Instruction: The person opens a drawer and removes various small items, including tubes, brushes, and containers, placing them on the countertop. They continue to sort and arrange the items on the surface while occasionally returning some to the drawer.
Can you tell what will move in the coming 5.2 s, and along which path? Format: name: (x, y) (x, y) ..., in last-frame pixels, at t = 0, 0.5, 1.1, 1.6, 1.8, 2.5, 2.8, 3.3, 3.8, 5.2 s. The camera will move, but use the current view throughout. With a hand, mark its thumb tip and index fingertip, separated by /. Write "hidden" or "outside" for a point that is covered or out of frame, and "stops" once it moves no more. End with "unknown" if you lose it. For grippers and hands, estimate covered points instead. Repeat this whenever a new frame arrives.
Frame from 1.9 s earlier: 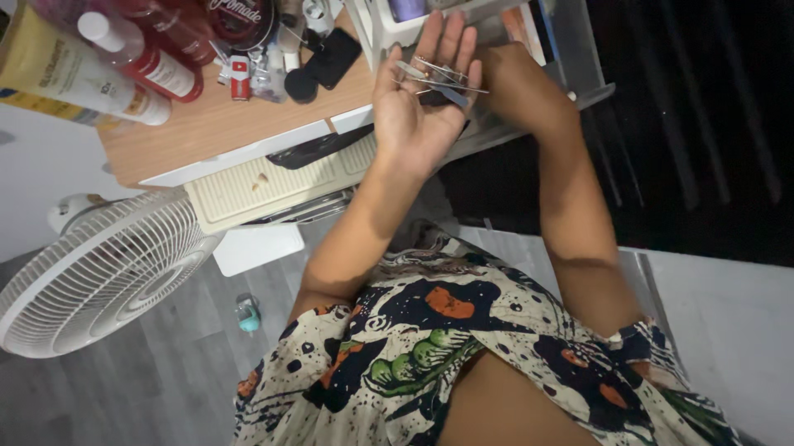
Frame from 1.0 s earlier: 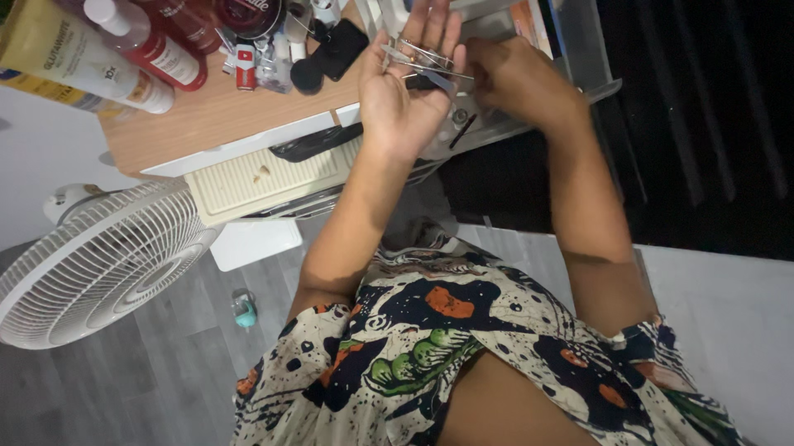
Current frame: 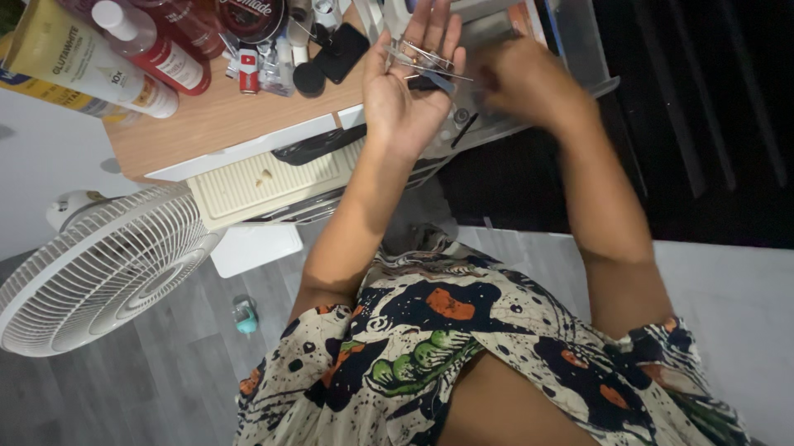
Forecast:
bunch of metal manicure tools: (427, 67) (445, 68) (445, 67) (442, 67) (441, 67) (441, 64) (430, 64) (437, 68) (433, 69) (450, 76)
flat silver tweezers: hidden (443, 57) (433, 60) (432, 59) (431, 61) (431, 57) (419, 56) (431, 65) (421, 62) (438, 68)
small white cap: hidden hidden hidden hidden hidden hidden hidden (469, 61) (423, 101) (443, 106)
small clear bottle with silver lid: (462, 118) (462, 118) (462, 118) (462, 118) (462, 118) (462, 118) (462, 118) (462, 118) (462, 118) (462, 49)
left hand: (387, 32)/(427, 1) (419, 40)/(457, 10) (408, 34)/(445, 3) (404, 33)/(442, 4) (402, 32)/(440, 3) (405, 35)/(439, 6) (390, 35)/(420, 5) (409, 40)/(442, 12) (393, 41)/(423, 10) (414, 42)/(444, 18)
right hand: (487, 97)/(489, 76) (472, 68)/(466, 39) (459, 128)/(457, 94) (467, 123)/(459, 86) (471, 105)/(466, 67) (511, 38)/(512, 31) (445, 115)/(432, 75) (486, 74)/(481, 46) (462, 111)/(456, 87) (471, 67)/(481, 52)

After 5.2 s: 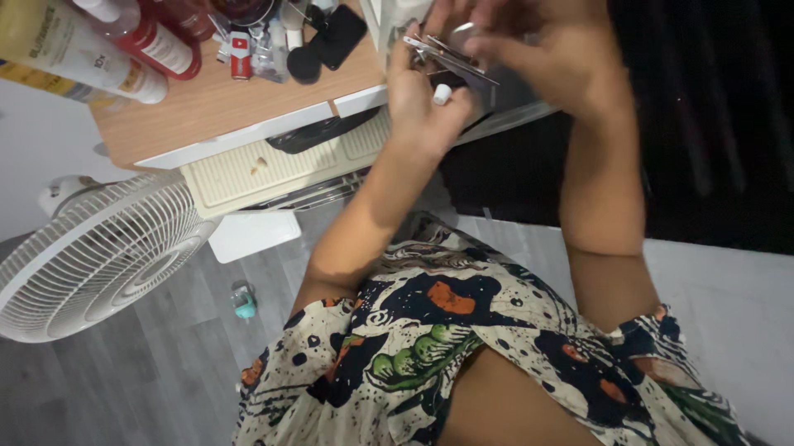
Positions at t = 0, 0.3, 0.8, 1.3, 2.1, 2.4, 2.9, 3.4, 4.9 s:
bunch of metal manicure tools: (449, 62) (456, 65) (468, 66) (472, 72) (482, 76) (483, 77) (479, 67) (476, 63) (473, 62)
small white cap: (442, 94) (441, 94) (449, 102) (454, 106) (462, 106) (462, 107) (458, 98) (455, 94) (454, 93)
small clear bottle with silver lid: (463, 33) (431, 65) (444, 72) (449, 77) (457, 78) (458, 79) (453, 70) stops
left hand: (412, 25)/outside (414, 25)/outside (428, 29)/(460, 3) (434, 32)/(471, 3) (444, 43)/(473, 23) (444, 33)/(479, 11) (441, 25)/(473, 10) (440, 20)/(468, 8) (436, 22)/(467, 4)
right hand: (472, 52)/(483, 37) (514, 57)/(521, 46) (499, 91)/(499, 79) (498, 86)/(506, 82) (512, 37)/(513, 24) (515, 98)/(512, 79) (498, 115)/(496, 103) (491, 129)/(488, 112) (550, 66)/(551, 51)

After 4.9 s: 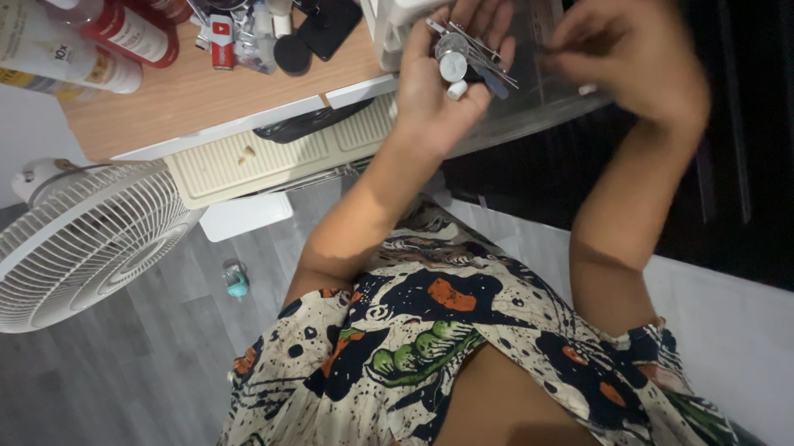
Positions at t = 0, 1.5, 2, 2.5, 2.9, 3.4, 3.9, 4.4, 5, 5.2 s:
bunch of metal manicure tools: (478, 57) (483, 62) (413, 65) (433, 64) (436, 64) (438, 62) (439, 60) (441, 59) (435, 75) (436, 75)
small white cap: (457, 89) (458, 97) (394, 108) (414, 108) (416, 108) (421, 108) (419, 104) (420, 103) (418, 113) (419, 113)
small clear bottle with silver lid: (452, 61) (454, 67) (383, 77) (403, 78) (406, 79) (410, 79) (409, 77) (410, 75) (407, 87) (408, 86)
left hand: (439, 12)/outside (445, 15)/(476, 7) (367, 25)/outside (386, 24)/outside (385, 23)/outside (390, 25)/outside (388, 22)/outside (393, 22)/outside (390, 36)/(415, 3) (393, 38)/(417, 9)
right hand: (559, 64)/(561, 48) (590, 34)/(587, 33) (464, 125)/(449, 100) (476, 122)/(463, 98) (479, 114)/(465, 92) (488, 132)/(472, 101) (460, 130)/(452, 93) (468, 93)/(466, 57) (453, 81)/(460, 61) (470, 88)/(490, 74)

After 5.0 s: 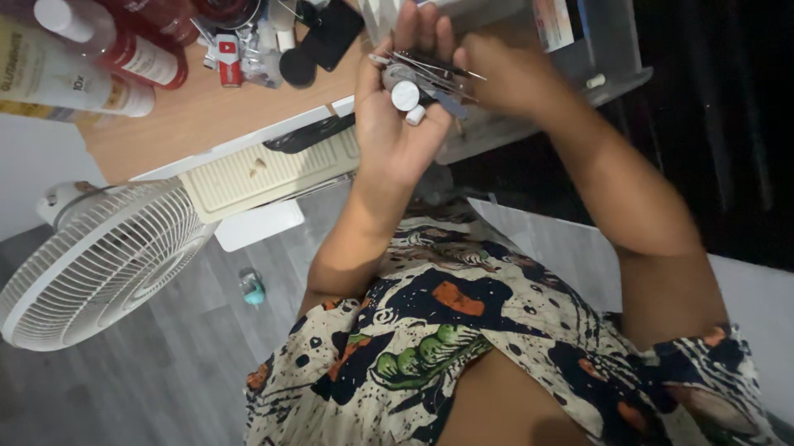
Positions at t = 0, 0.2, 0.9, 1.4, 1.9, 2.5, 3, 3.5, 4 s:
bunch of metal manicure tools: (431, 76) (431, 76) (431, 80) (456, 71) (479, 64) (500, 75) (506, 78) (505, 84) (487, 83)
small white cap: (414, 114) (415, 114) (415, 117) (438, 107) (461, 90) (474, 114) (480, 117) (479, 124) (462, 125)
small clear bottle with silver lid: (403, 89) (404, 88) (404, 92) (431, 81) (455, 61) (470, 87) (475, 89) (475, 95) (457, 95)
white cosmetic pencil: hidden hidden hidden (549, 22) (467, 39) (479, 56) (494, 69) (494, 74) (476, 74)
left hand: (383, 40)/(405, 6) (387, 41)/(407, 12) (387, 43)/(412, 12) (410, 35)/(445, 13) (438, 21)/(467, 12) (453, 30)/(500, 2) (463, 36)/(510, 10) (462, 36)/(507, 18) (441, 37)/(481, 14)
right hand: (455, 78)/(462, 57) (470, 85)/(491, 70) (474, 74)/(486, 65) (569, 59)/(580, 47) (533, 35)/(552, 25) (596, 58)/(580, 53) (579, 62)/(579, 53) (563, 94)/(565, 73) (525, 86)/(528, 84)

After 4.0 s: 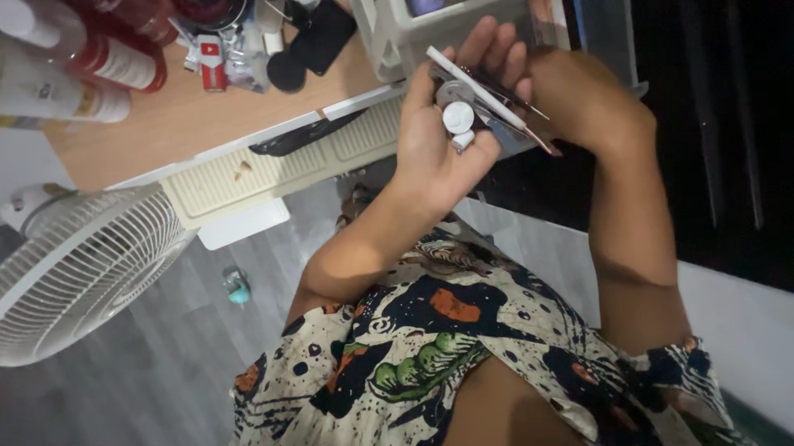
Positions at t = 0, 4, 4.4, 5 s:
bunch of metal manicure tools: (489, 99) hidden (325, 106) (297, 96)
small white cap: (463, 140) hidden hidden (342, 98)

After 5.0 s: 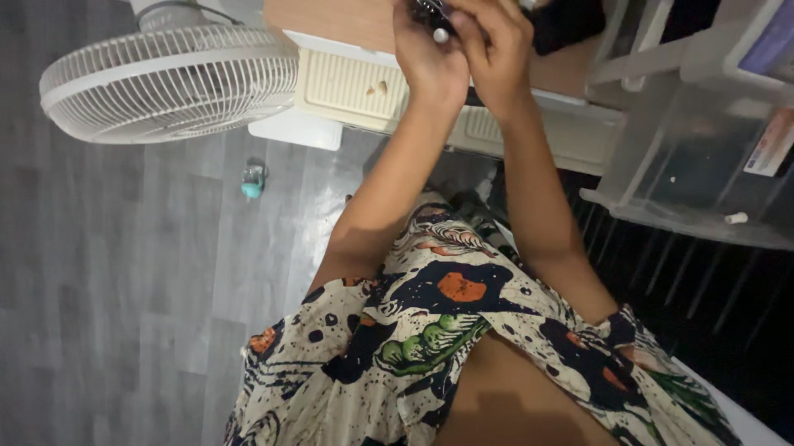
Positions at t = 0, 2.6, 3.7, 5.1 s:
small clear bottle with silver lid: hidden (460, 34) hidden (495, 18)
small orange and white box: (770, 141) (770, 141) (770, 141) (762, 69)
clear plastic drawer: (713, 161) (713, 161) (713, 161) (706, 119)
left hand: outside (357, 37)/outside (468, 6)/outside (581, 128)/(577, 55)
right hand: (461, 14)/outside outside (474, 110)/(503, 36) (729, 91)/(754, 80)

